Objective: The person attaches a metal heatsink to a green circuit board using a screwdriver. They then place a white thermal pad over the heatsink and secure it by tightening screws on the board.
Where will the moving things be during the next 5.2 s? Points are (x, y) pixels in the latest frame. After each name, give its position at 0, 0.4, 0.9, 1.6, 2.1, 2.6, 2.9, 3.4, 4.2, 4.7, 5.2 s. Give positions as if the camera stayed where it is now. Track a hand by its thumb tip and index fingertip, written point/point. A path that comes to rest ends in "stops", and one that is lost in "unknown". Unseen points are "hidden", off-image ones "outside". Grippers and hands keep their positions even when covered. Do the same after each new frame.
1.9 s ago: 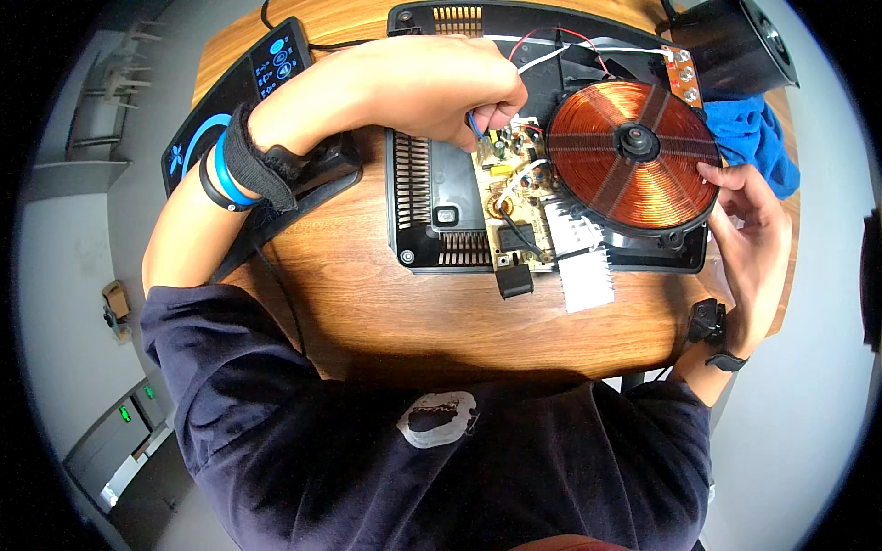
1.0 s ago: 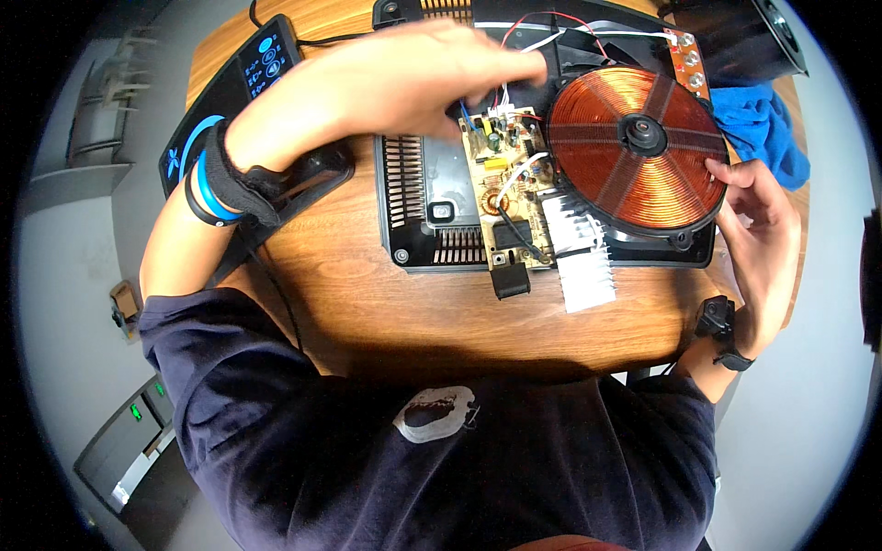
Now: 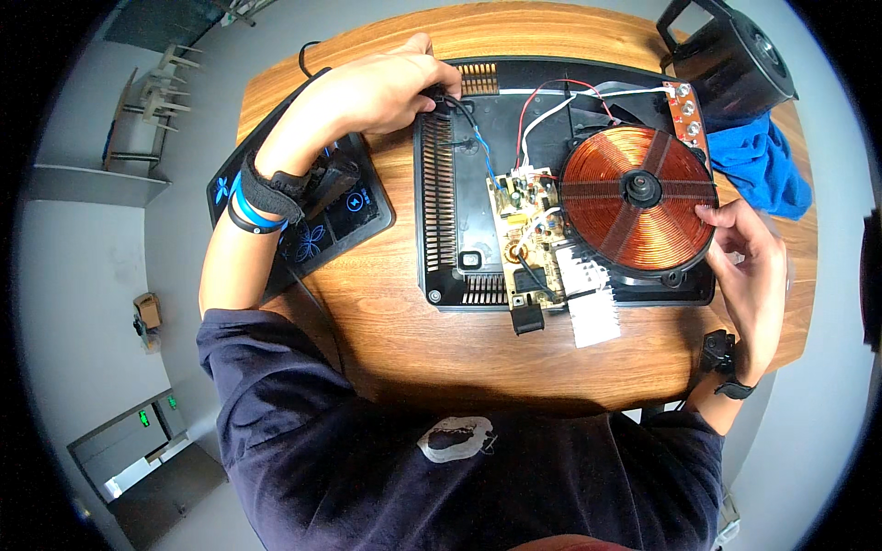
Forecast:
circuit board with metal heatsink: (539, 249) (539, 249) (539, 252) (533, 237) (531, 218) (539, 232) (543, 234) (546, 234) (541, 227) (544, 225) (518, 251)
round copper induction coil: (638, 190) (637, 191) (638, 190) (648, 185) (669, 170) (656, 178) (659, 173) (650, 154) (624, 139) (616, 142) (606, 127)
black power cord: (441, 96) (441, 96) (409, 102) stops
left hand: (423, 105)/(450, 92) (418, 104)/(442, 85) (485, 186)/(499, 164) (505, 146)/(499, 137) (512, 128)/(511, 121) (499, 250)/(530, 196) (527, 326)/(566, 250) (520, 322)/(571, 260) (512, 299)/(557, 245) (540, 318)/(598, 234) (495, 328)/(572, 221)
right hand: (701, 233)/(707, 218) (700, 233)/(706, 216) (698, 234)/(706, 217) (711, 231)/(716, 209) (731, 226)/(743, 206) (715, 224)/(723, 199) (725, 212)/(735, 183) (730, 160)/(736, 117) (700, 130)/(702, 101) (690, 134)/(690, 105) (678, 112)/(686, 82)

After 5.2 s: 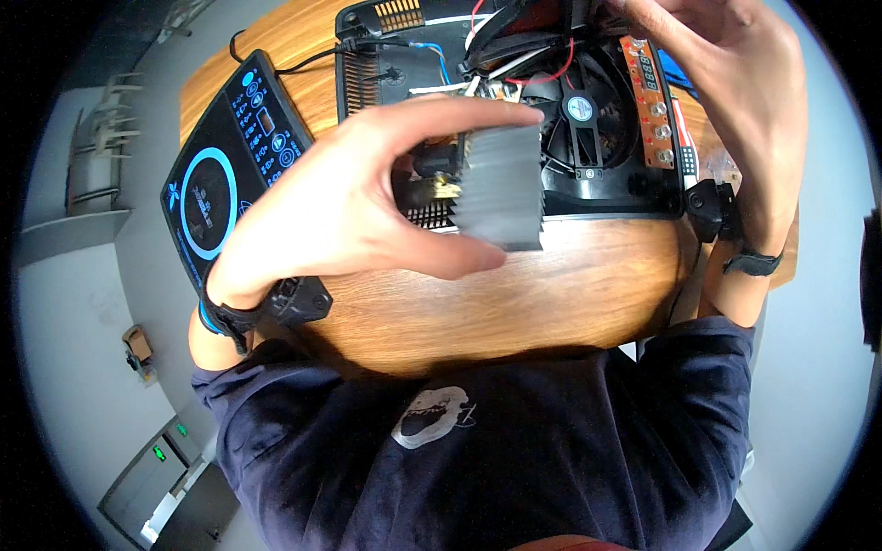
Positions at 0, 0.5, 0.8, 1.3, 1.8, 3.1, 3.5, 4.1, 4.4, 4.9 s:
circuit board with metal heatsink: (466, 165) (426, 78) (471, 147) (482, 119) (420, 54) (418, 63) (419, 67) (408, 173) (410, 187) (401, 182)
round copper induction coil: (540, 19) (532, 5) (519, 12) (509, 23) (511, 24) (485, 49) stops
left hand: (456, 257)/(523, 125) (367, 23)/(424, 28) (425, 169)/(461, 85) (431, 148)/(486, 82) (412, 44)/(399, 11) (392, 57)/(386, 11) (392, 71)/(386, 10) (362, 223)/(355, 211) (371, 259)/(372, 238) (375, 288)/(394, 250)
right hand: outside outside outside outside (562, 20)/(565, 9) (529, 72)/(514, 51) (527, 66)/(506, 45) (522, 104)/(511, 91) (483, 140)/(467, 125) (445, 168)/(440, 154)

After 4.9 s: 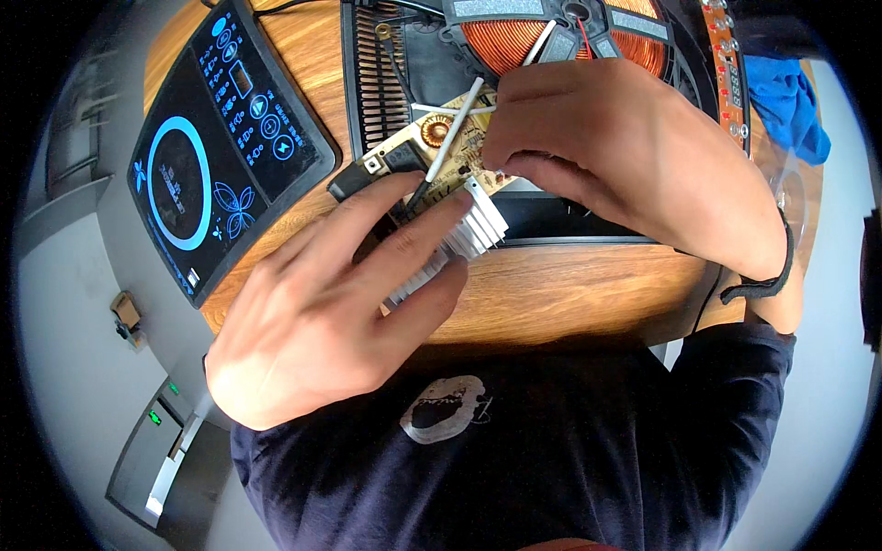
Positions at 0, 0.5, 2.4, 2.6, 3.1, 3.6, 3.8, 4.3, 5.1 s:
circuit board with metal heatsink: (444, 172) (439, 171) (462, 188) (446, 178) (448, 188) (443, 191) (446, 188) (446, 193) (456, 188)
left hand: (407, 311)/(434, 268) (415, 309)/(441, 266) (452, 254)/(432, 106) (438, 241)/(420, 114) (438, 237)/(417, 109) (435, 237)/(412, 110) (438, 238)/(412, 107) (437, 236)/(421, 121) (437, 254)/(423, 153)
right hand: (518, 169)/(510, 145) (507, 178)/(504, 159) (543, 171)/(556, 161) (544, 172)/(555, 163) (520, 159)/(511, 140) (517, 157)/(474, 133) (519, 163)/(476, 137) (512, 158)/(453, 140) (513, 156)/(477, 142)

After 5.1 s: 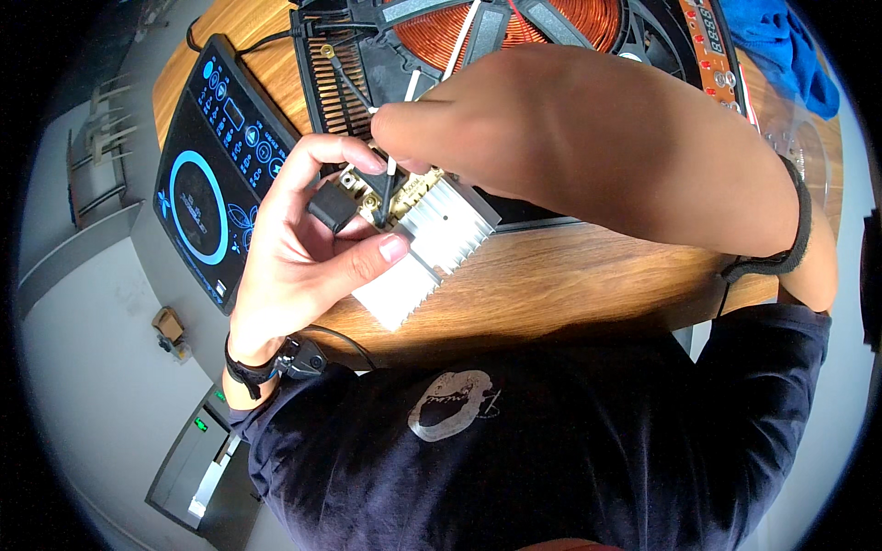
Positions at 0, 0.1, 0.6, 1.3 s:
left hand: (401, 250)/(374, 161) (399, 251)/(374, 163) (399, 246)/(372, 183) (397, 238)/(374, 181)
right hand: (453, 149)/(411, 143) (446, 151)/(414, 144) (442, 155)/(437, 143) (444, 147)/(440, 144)

